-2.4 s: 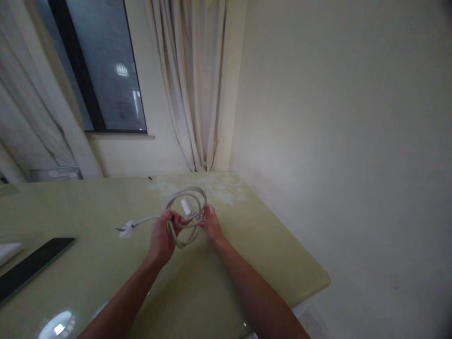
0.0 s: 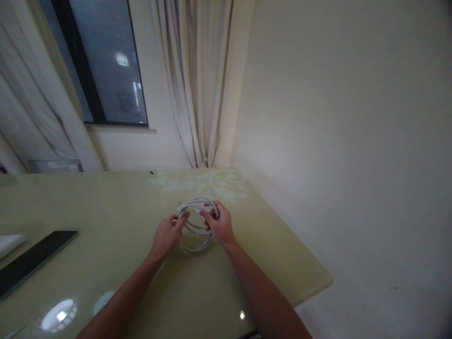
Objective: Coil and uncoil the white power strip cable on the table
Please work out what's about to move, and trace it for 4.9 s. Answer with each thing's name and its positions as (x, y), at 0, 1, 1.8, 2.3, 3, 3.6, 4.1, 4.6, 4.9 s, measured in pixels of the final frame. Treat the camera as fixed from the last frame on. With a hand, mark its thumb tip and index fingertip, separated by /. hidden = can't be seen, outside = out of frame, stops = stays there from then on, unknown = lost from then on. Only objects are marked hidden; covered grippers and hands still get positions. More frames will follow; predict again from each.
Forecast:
white power strip with cable: (197, 220) (197, 214) (203, 213) (195, 214) (190, 209) (193, 209) (190, 214) (197, 211) (197, 212)
left hand: (190, 212)/(185, 224) (190, 215)/(188, 220) (191, 215)/(191, 214) (179, 213)/(180, 221) (173, 214)/(176, 213) (178, 212)/(178, 217) (170, 212)/(171, 218) (174, 215)/(173, 220) (175, 212)/(172, 212)
right hand: (201, 210)/(204, 209) (194, 220)/(193, 221) (193, 226)/(190, 221) (181, 233)/(182, 228) (181, 234)/(183, 231) (177, 236)/(173, 226) (213, 208)/(205, 210) (234, 197)/(229, 205) (227, 196)/(223, 199)

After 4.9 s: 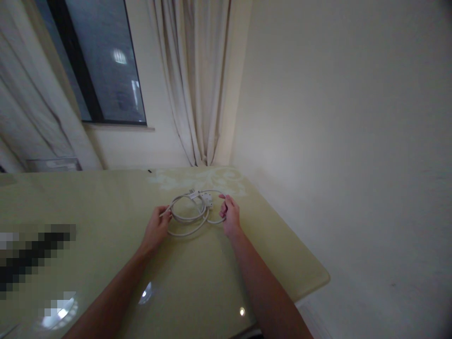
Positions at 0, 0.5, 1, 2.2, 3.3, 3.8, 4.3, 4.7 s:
white power strip with cable: (194, 210) (193, 214) (192, 212) (196, 212) (180, 205) (169, 209) (174, 211) (179, 206)
left hand: (172, 210)/(170, 210) (175, 213)/(175, 214) (178, 216)/(176, 217) (190, 213)/(185, 218) unknown
right hand: (225, 194)/(221, 197) (249, 193)/(243, 208) (242, 197)/(240, 213) unknown

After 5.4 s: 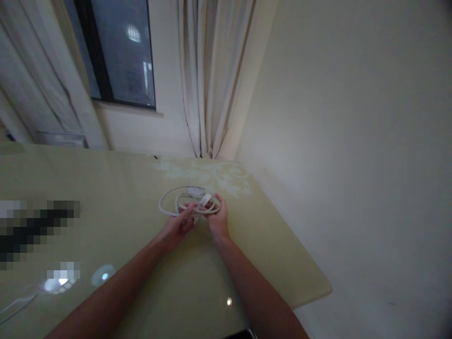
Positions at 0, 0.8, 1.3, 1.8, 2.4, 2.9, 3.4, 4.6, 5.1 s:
white power strip with cable: (191, 201) (187, 200) (187, 200) (194, 197) (193, 199) (193, 202) (189, 213) (201, 214) (176, 224)
left hand: (196, 208)/(196, 208) (195, 213)/(196, 204) (165, 194)/(167, 196) (174, 197)/(172, 189) (183, 211)/(173, 196) (178, 201)/(171, 200) (162, 193)/(161, 195) (170, 197)/(173, 194) (113, 181)/(121, 195)
right hand: (199, 208)/(213, 195) (199, 204)/(200, 209) (234, 194)/(234, 195) (250, 192)/(247, 190) (215, 202)/(217, 194) (227, 195)/(231, 189) (263, 190)/(259, 193) (264, 191)/(251, 188) (249, 193)/(241, 196)

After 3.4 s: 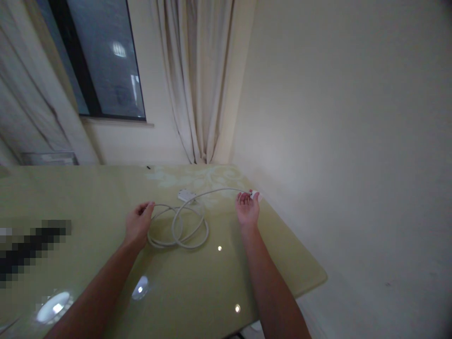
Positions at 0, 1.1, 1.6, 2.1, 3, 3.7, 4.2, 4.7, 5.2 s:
white power strip with cable: (184, 218) (194, 218) (171, 230) (172, 239) (191, 225) (198, 220) (197, 227) (195, 228) (187, 233)
left hand: (155, 202)/(155, 204) (162, 204)/(165, 201) (103, 193)/(113, 207) unknown
right hand: (255, 189)/(251, 192) (253, 189)/(242, 188) (242, 194)/(235, 197) (207, 199)/(207, 201) (220, 196)/(221, 201) (216, 196)/(218, 198) (202, 205)/(201, 204) (201, 203)/(201, 203) (227, 190)/(221, 195)

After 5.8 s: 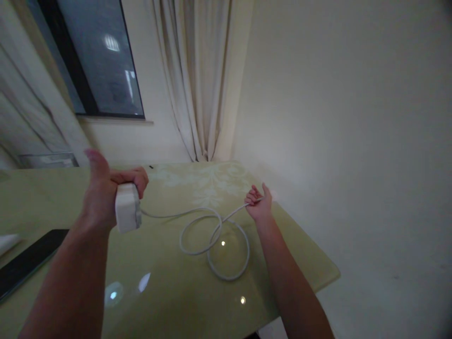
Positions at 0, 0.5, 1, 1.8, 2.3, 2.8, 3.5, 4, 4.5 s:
white power strip with cable: (201, 226) (199, 205) (196, 209) (208, 176) (213, 176) (222, 195) (201, 167) (214, 187) (177, 189)
left hand: (95, 145)/(139, 195) (41, 139)/(119, 172) (67, 147)/(101, 164) (216, 189)/(213, 181) (225, 197)/(220, 172) (231, 207)/(232, 205) (173, 182)/(170, 185) (197, 199)/(198, 195) (180, 169)/(187, 175)
right hand: (258, 177)/(253, 185) (196, 123)/(197, 113) (190, 162)/(196, 159) (174, 117)/(187, 132) (183, 59)/(189, 85) (229, 67)/(230, 91) (250, 105)/(250, 116) (215, 144)/(215, 155) (173, 225)/(172, 218)

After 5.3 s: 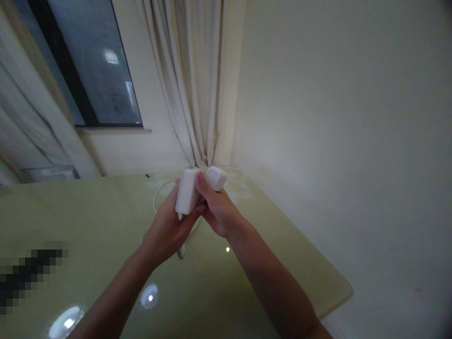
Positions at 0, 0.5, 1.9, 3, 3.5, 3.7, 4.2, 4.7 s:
white power strip with cable: (189, 198) (169, 190) (191, 199) (179, 204) (172, 219) (177, 205) (191, 214) (193, 213)
left hand: (202, 204)/(198, 184) (183, 191)/(176, 192) (122, 190)/(120, 187) (121, 188)/(135, 196) (131, 217)/(159, 211) (163, 192)/(160, 193) (158, 206)/(152, 211) (154, 203)/(145, 208)
right hand: (194, 173)/(185, 181) (161, 223)/(168, 187) (263, 144)/(262, 161) (223, 154)/(230, 177) (186, 190)/(191, 192) (199, 180)/(205, 180) (245, 149)/(244, 163) (261, 146)/(259, 162)

